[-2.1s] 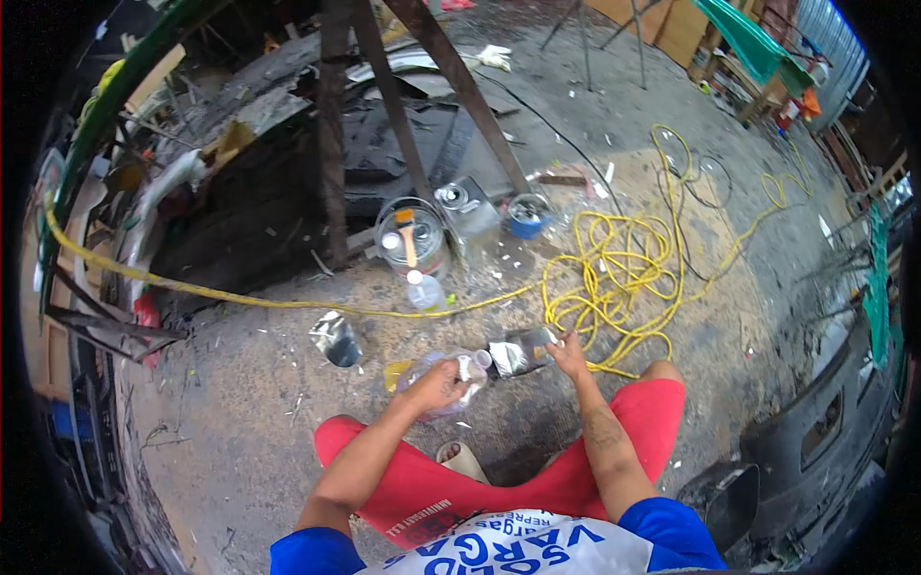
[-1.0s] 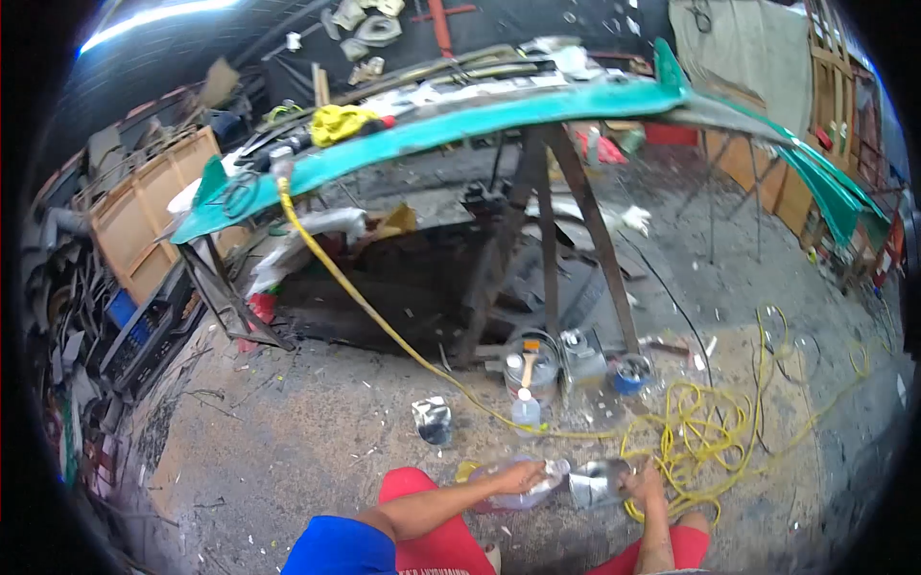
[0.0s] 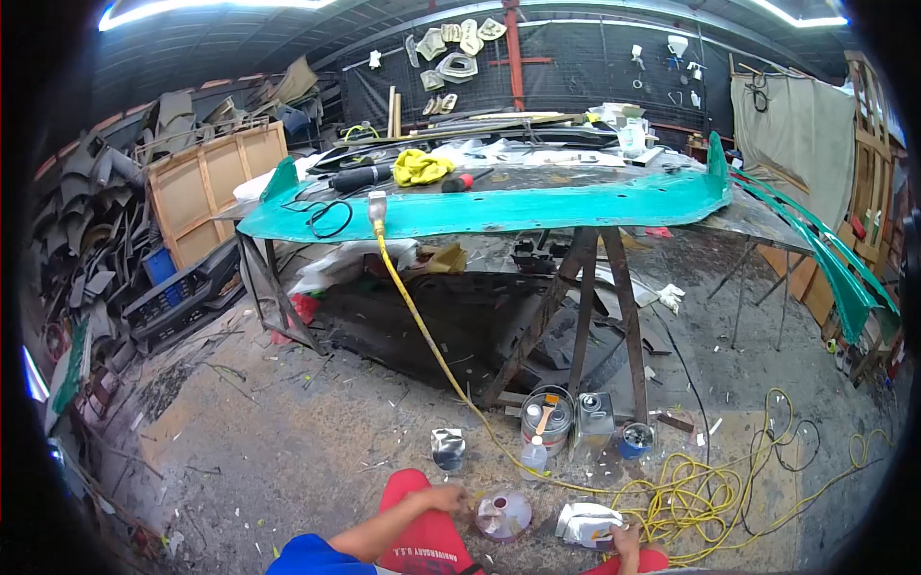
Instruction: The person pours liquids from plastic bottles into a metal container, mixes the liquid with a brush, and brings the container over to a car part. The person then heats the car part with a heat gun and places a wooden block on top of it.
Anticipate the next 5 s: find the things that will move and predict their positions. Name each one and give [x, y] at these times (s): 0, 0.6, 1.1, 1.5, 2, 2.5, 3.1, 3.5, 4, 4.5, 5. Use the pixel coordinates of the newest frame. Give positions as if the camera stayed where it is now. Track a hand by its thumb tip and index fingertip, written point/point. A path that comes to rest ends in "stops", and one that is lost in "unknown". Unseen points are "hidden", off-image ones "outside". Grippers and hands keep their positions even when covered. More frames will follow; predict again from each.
cut-open metal container: [589, 525] [589, 527] [587, 527] [587, 528] [584, 530] [583, 531] [582, 534] [583, 537] [596, 531] [610, 516] [605, 522]
small paintbrush with orange band: hidden hidden hidden hidden hidden hidden [602, 539] [602, 542] [610, 540] [624, 522] [621, 526]
small white rag: [488, 509] [488, 509] [488, 509] [488, 509] [488, 509] [488, 509] [488, 509] [488, 509] [488, 509] [488, 509] [510, 516]
left hand: [466, 510]/[466, 501] [402, 309]/[402, 312] [356, 206]/[357, 213] [366, 153]/[363, 157] [388, 181]/[382, 181] [408, 172]/[409, 173] [408, 194]/[390, 202] [436, 360]/[431, 371] [498, 471]/[496, 473] [489, 532]/[479, 523] [504, 525]/[505, 522]
right hand: [612, 528]/[634, 522] [611, 528]/[625, 523] [611, 530]/[628, 523] [608, 530]/[625, 524] [607, 531]/[625, 525] [608, 534]/[629, 526] [607, 536]/[633, 528] [608, 538]/[629, 531] [620, 539]/[638, 534] [632, 521]/[652, 515] [629, 524]/[648, 517]

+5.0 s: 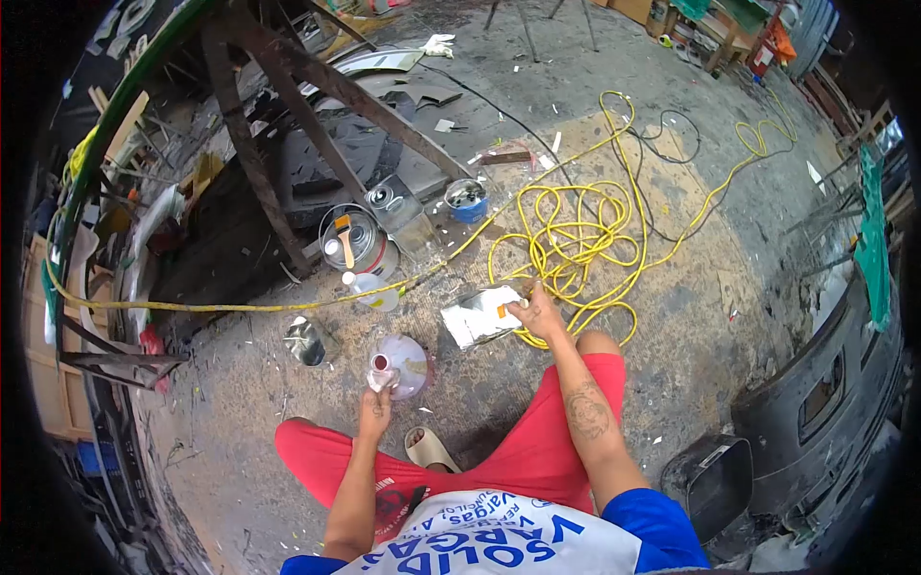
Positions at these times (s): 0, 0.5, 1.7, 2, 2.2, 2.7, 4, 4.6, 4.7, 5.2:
cut-open metal container: [482, 316] [487, 330] [480, 327] [479, 331] [482, 333] [485, 331] [477, 320] [483, 325] [479, 328] [470, 333]
large clear plastic jug: [399, 367] [421, 380] [409, 398] [406, 400] [408, 400] [411, 398] [414, 382] [408, 375] [419, 378] [397, 386]
small white rag: [380, 379] [436, 353] [456, 356] [454, 358] [457, 359] [458, 357] [430, 355] [439, 348] stops
left hand: [386, 389]/[387, 384] [424, 362]/[418, 356] [445, 361]/[434, 364] [441, 364]/[433, 367] [445, 365]/[435, 367] [451, 365]/[439, 365] [421, 365]/[414, 355] [432, 354]/[428, 347] [438, 357]/[433, 354] [437, 369]/[435, 368]
right hand: [510, 305]/[528, 283] [509, 317]/[524, 292] [499, 317]/[516, 288] [499, 319]/[514, 291] [501, 320]/[517, 292] [504, 318]/[522, 296] [506, 310]/[520, 285] [500, 317]/[519, 293] [498, 316]/[515, 291] [495, 326]/[504, 299]

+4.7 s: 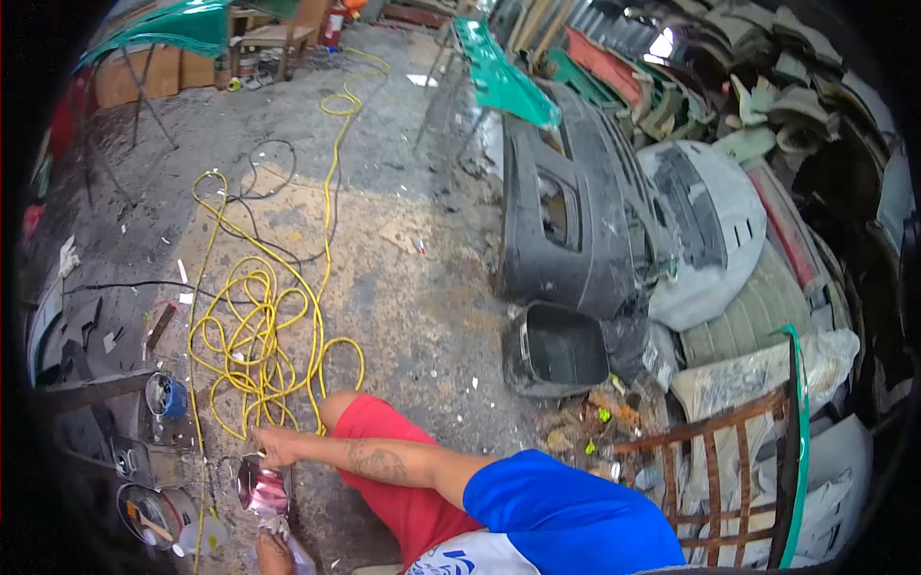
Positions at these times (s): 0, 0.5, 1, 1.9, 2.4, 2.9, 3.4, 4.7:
cut-open metal container: [265, 486] [266, 496] [262, 484] [270, 505] [274, 500] [275, 502] [274, 503] [258, 478]
large clear plastic jug: [295, 556] outside [280, 574] outside outside outside outside [278, 569]
small paintbrush with orange band: hidden hidden [265, 463] [272, 482] [277, 479] [277, 480] [275, 480] [262, 463]
small white rag: [273, 528] [273, 529] [272, 530] [290, 533] [290, 530] [292, 530] [292, 531] [262, 537]
left hand: [277, 534]/[274, 535] [288, 541]/[287, 541] [276, 542]/[278, 543] [294, 547]/[295, 547] [294, 544]/[294, 544] [295, 544]/[297, 542] [297, 544]/[299, 544] [270, 549]/[268, 552]
right hand: [262, 464]/[250, 433] [268, 474]/[251, 447] [265, 456]/[249, 431] [268, 484]/[255, 444] [272, 477]/[255, 446] [273, 480]/[257, 447] [272, 479]/[252, 450] [262, 450]/[243, 427]

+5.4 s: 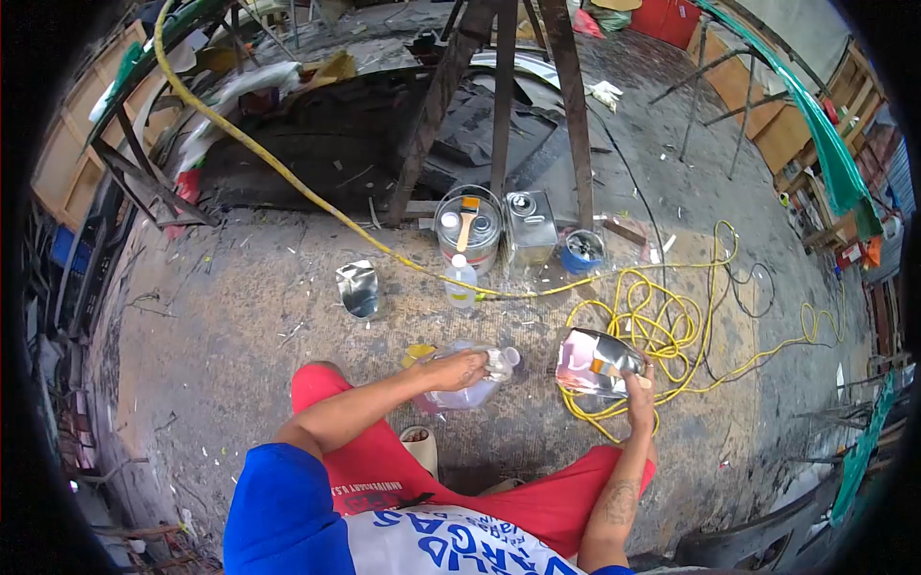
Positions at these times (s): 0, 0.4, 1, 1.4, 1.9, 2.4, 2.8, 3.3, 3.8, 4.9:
cut-open metal container: [597, 364] [594, 358] [577, 357] [578, 360] [576, 351] [565, 349] [565, 345] [547, 343] [558, 355] [545, 365]
large clear plastic jug: [460, 377] [414, 336] [410, 234] stops
small plastic bottle with white cap: [460, 282] [460, 282] [460, 282] [460, 282] [460, 282] [443, 289] [415, 331] [452, 347] [487, 347] [484, 364]
small paintbrush with orange band: [603, 368] [604, 367] [592, 365] [592, 369] [589, 359] [577, 362] [579, 357] [569, 351] [578, 364] [568, 372]
small white rag: [495, 365] [403, 307] [395, 214] [367, 248] stops
left hand: [485, 373]/[476, 371] [407, 315]/[401, 327] [398, 213]/[398, 224] [370, 241]/[368, 245] [453, 296]/[453, 286] [430, 287]/[428, 292] [412, 322]/[409, 330] [463, 330]/[450, 335] [513, 336]/[501, 336] [510, 367]/[494, 364]
right hand: [626, 374]/[639, 350] [621, 373]/[634, 356] [607, 370]/[628, 352] [606, 371]/[621, 356] [600, 360]/[624, 347] [592, 360]/[609, 351] [592, 355]/[611, 343] [575, 349]/[599, 332] [587, 362]/[610, 346] [575, 369]/[595, 351]

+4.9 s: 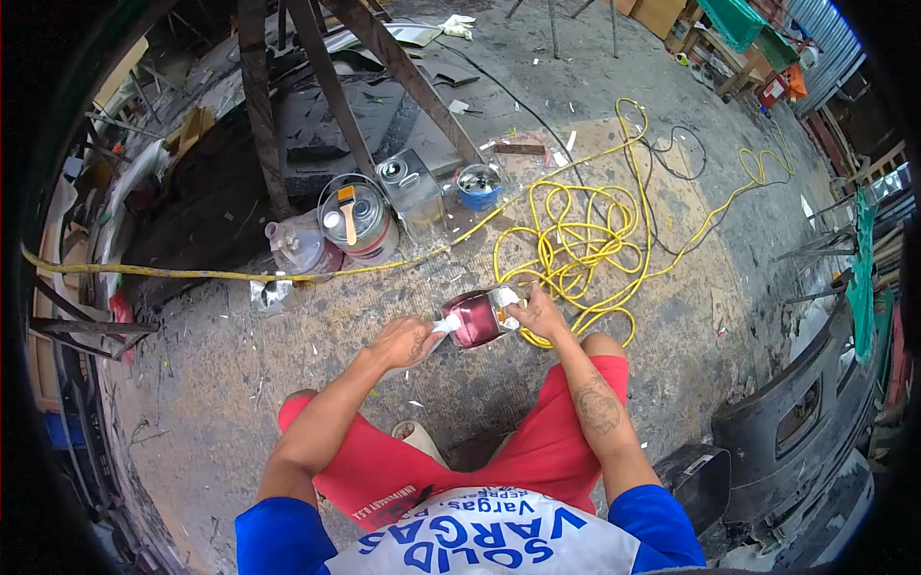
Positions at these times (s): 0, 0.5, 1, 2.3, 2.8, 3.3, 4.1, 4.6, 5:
cut-open metal container: [479, 316] [472, 323] [463, 328] [455, 331] [454, 332] [455, 331] [462, 313] [464, 306] [479, 289]
small plastic bottle with white cap: [419, 342] [397, 349] [388, 350] [384, 352] [391, 350] [387, 351] [400, 342] [404, 337] [378, 330]
small paintbrush with orange band: [505, 313] [497, 319] [488, 322] [480, 325] [477, 326] [476, 325] [486, 313] [485, 308] [496, 295]
left hand: [439, 336]/[424, 339] [438, 343]/[422, 346] [435, 348]/[417, 351] [431, 347]/[412, 350] [440, 342]/[422, 346] [435, 340]/[415, 345] [416, 331]/[408, 333] [416, 330]/[407, 331] [370, 325]/[369, 327]
right hand: [510, 308]/[525, 280] [498, 314]/[515, 284] [489, 316]/[503, 285] [479, 319]/[492, 287] [474, 322]/[486, 292] [475, 322]/[487, 292] [488, 306]/[506, 276] [492, 302]/[508, 274] [513, 287]/[522, 262]

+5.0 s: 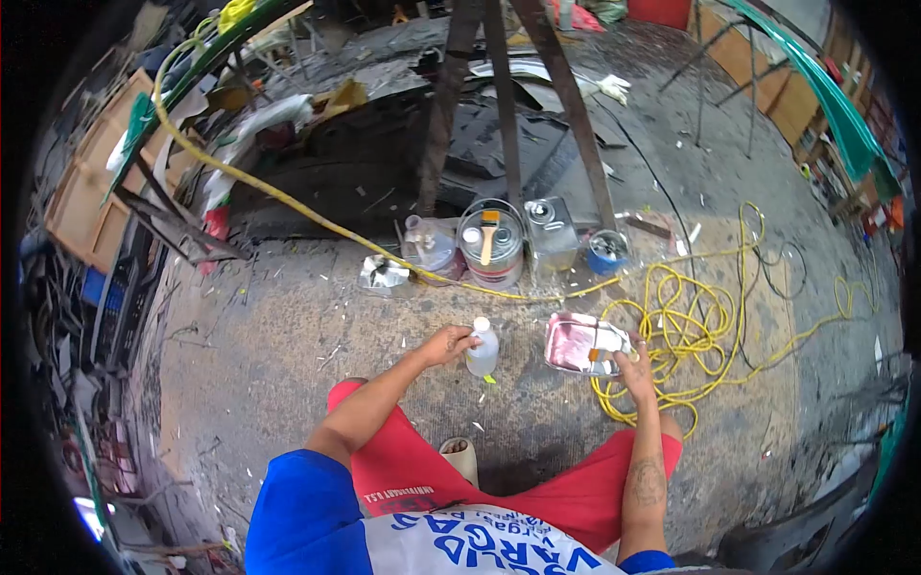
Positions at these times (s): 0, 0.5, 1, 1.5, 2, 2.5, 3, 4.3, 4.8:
cut-open metal container: [586, 345] [584, 343] [582, 344] [558, 355] [523, 369] [541, 382] [544, 375] [819, 328] hidden
small plastic bottle with white cap: [482, 349] [407, 303] [371, 303] stops
small paintbrush with orange band: [599, 355] [596, 355] [594, 354] [579, 359] [557, 374] [536, 372] [533, 363] hidden hidden
left hand: [478, 342]/[474, 343] [398, 293]/[397, 302] [356, 297]/[359, 303] [364, 335]/[362, 338] [572, 380]/[566, 369] [535, 374]/[533, 372] [532, 360]/[531, 357] unknown
right hand: [616, 354]/[630, 333] [612, 351]/[625, 338] [609, 352]/[623, 335] [584, 357]/[607, 337] [555, 381]/[576, 358] [542, 390]/[566, 365] [566, 377]/[576, 369] unknown

